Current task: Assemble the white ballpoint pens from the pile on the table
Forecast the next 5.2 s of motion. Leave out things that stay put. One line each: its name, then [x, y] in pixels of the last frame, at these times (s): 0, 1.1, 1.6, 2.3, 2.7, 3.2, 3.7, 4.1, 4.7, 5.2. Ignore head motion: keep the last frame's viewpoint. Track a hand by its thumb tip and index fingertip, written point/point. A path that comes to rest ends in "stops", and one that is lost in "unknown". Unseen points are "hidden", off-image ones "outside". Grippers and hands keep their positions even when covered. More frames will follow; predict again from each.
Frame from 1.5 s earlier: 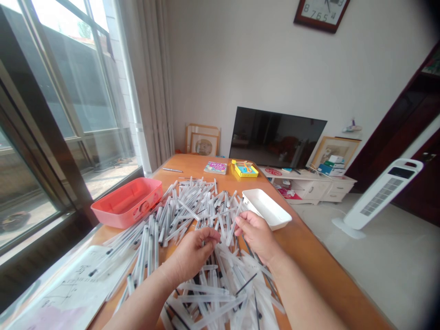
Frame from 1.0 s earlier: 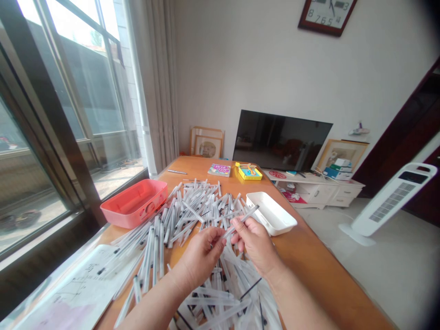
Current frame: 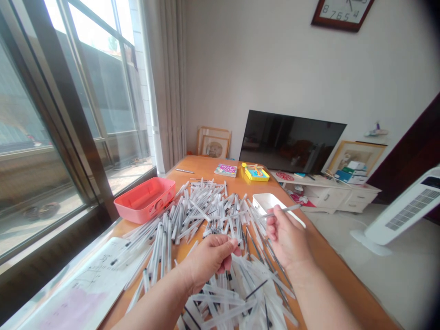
white ballpoint pen: [279, 212] [238, 220] [220, 233] [220, 231] [218, 231] [219, 232] [215, 226] [212, 223] hidden hidden
left hand: [237, 239]/[238, 258] [221, 224]/[221, 225] [208, 212]/[209, 215] [208, 213]/[209, 217] [209, 214]/[210, 219] [209, 214]/[209, 220] [199, 210]/[201, 222] [198, 208]/[199, 215] [227, 243]/[231, 240] [226, 252]/[230, 256]
right hand: [277, 205]/[269, 212] [256, 213]/[256, 226] [232, 230]/[232, 238] [230, 231]/[231, 242] [228, 234]/[233, 241] [232, 231]/[231, 245] [235, 245]/[237, 244] [239, 248]/[241, 253] [284, 242]/[283, 245] [272, 253]/[277, 253]

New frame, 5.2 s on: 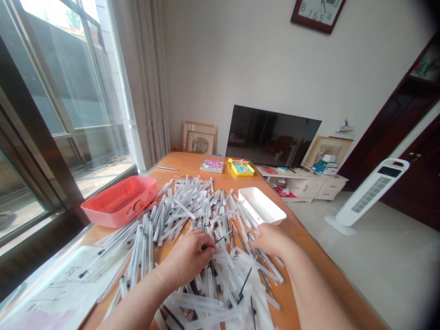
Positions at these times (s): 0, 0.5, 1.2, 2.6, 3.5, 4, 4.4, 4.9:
white ballpoint pen: hidden [223, 243] [207, 228] [214, 227] [215, 232] stops
left hand: [210, 250]/[214, 254] [217, 233]/[221, 230] [197, 216]/[202, 212] [207, 232]/[208, 233] [208, 236]/[207, 239] stops
right hand: [256, 246]/[261, 245] [225, 247]/[225, 246] [218, 232]/[217, 248] [223, 219]/[228, 235] [221, 230]/[225, 240] [223, 228]/[230, 241] [222, 229]/[229, 241] [222, 232]/[226, 237]

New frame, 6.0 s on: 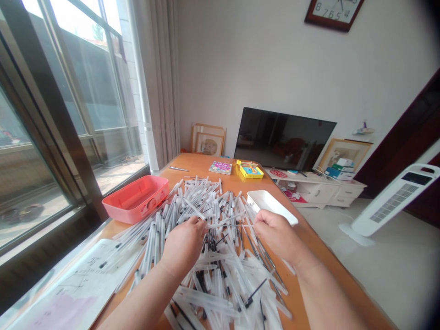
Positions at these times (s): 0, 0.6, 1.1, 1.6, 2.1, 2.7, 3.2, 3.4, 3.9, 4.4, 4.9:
white ballpoint pen: hidden hidden hidden hidden hidden [244, 254] [229, 242] [228, 238] [227, 234] [227, 234] [221, 230]
left hand: [206, 230]/[206, 230] [205, 245]/[212, 244] [210, 236]/[214, 237] [205, 234]/[211, 232] [209, 230]/[213, 215] [224, 229]/[226, 241] [224, 226]/[218, 245] [224, 224]/[218, 243] [220, 228]/[218, 240] [225, 225]/[230, 235] [217, 221]/[221, 221]
right hand: [259, 225]/[261, 231] [266, 231]/[266, 236] [258, 241]/[261, 244] [243, 222]/[238, 219] [233, 225]/[231, 227] [240, 242]/[233, 257] [233, 244]/[236, 261] [231, 244]/[237, 257] [234, 240]/[234, 249] [235, 237]/[230, 244] [237, 233]/[234, 248]

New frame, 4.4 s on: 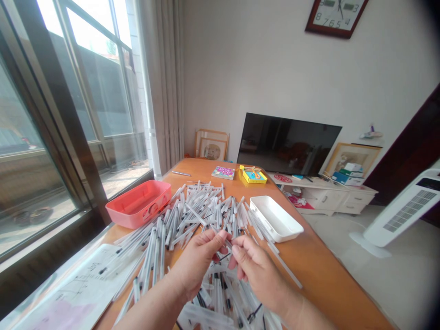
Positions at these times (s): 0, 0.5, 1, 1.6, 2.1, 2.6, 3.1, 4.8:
left hand: [226, 232]/[231, 243] [218, 228]/[222, 229] [219, 230]/[220, 236] [218, 228]/[219, 237] [219, 229]/[218, 238] [216, 225]/[213, 238] [221, 252]/[211, 260] [221, 257]/[224, 258]
right hand: [236, 245]/[231, 254] [239, 241]/[235, 257] [236, 246]/[234, 262] [235, 250]/[232, 259] [232, 252]/[235, 257] [236, 256]/[236, 263] [250, 253]/[242, 250] [240, 249]/[235, 241]

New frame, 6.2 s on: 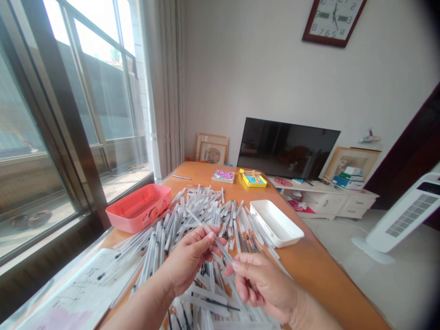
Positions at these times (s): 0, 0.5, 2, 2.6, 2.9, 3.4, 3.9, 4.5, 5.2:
white ballpoint pen: [221, 247] [221, 249] [229, 244] [235, 252] [236, 253] [237, 257] stops
left hand: [215, 233]/[220, 232] [216, 230]/[215, 242] [220, 236]/[220, 239] [229, 256]/[230, 254] [228, 258]/[229, 259] [231, 263]/[231, 263] [230, 263]/[229, 264] [230, 263]/[229, 266] [232, 263]/[234, 263]
right hand: [235, 261]/[228, 275] [234, 265]/[236, 273] [242, 252]/[237, 256] [246, 246]/[254, 263] [246, 251]/[249, 261] [246, 252]/[253, 264] [248, 250]/[254, 263] [248, 250]/[256, 267] [251, 253]/[251, 259]

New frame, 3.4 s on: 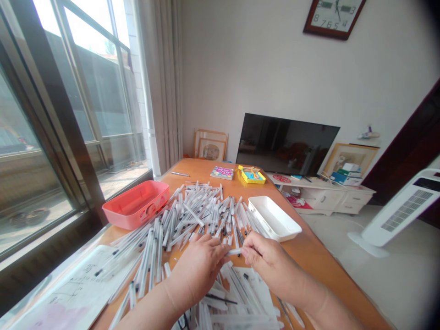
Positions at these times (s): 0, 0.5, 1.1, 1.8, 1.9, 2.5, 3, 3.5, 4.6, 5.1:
white ballpoint pen: [234, 252] [234, 250] [234, 253] [236, 251] [236, 250] [230, 251] [223, 251] [227, 244] hidden hidden
left hand: [228, 259]/[228, 259] [227, 258]/[227, 260] [227, 259]/[226, 261] [229, 259]/[232, 259] [229, 259]/[229, 260] [227, 251]/[228, 269] [216, 230]/[228, 251] [219, 231]/[216, 233] [211, 230]/[210, 230] [213, 231]/[212, 232]
right hand: [244, 247]/[250, 259] [245, 245]/[251, 259] [245, 246]/[253, 263] [248, 249]/[249, 255] [248, 248]/[249, 253] [254, 238]/[252, 243] [245, 239]/[245, 249] [239, 257]/[238, 257] [241, 247]/[250, 253] [246, 248]/[251, 255]

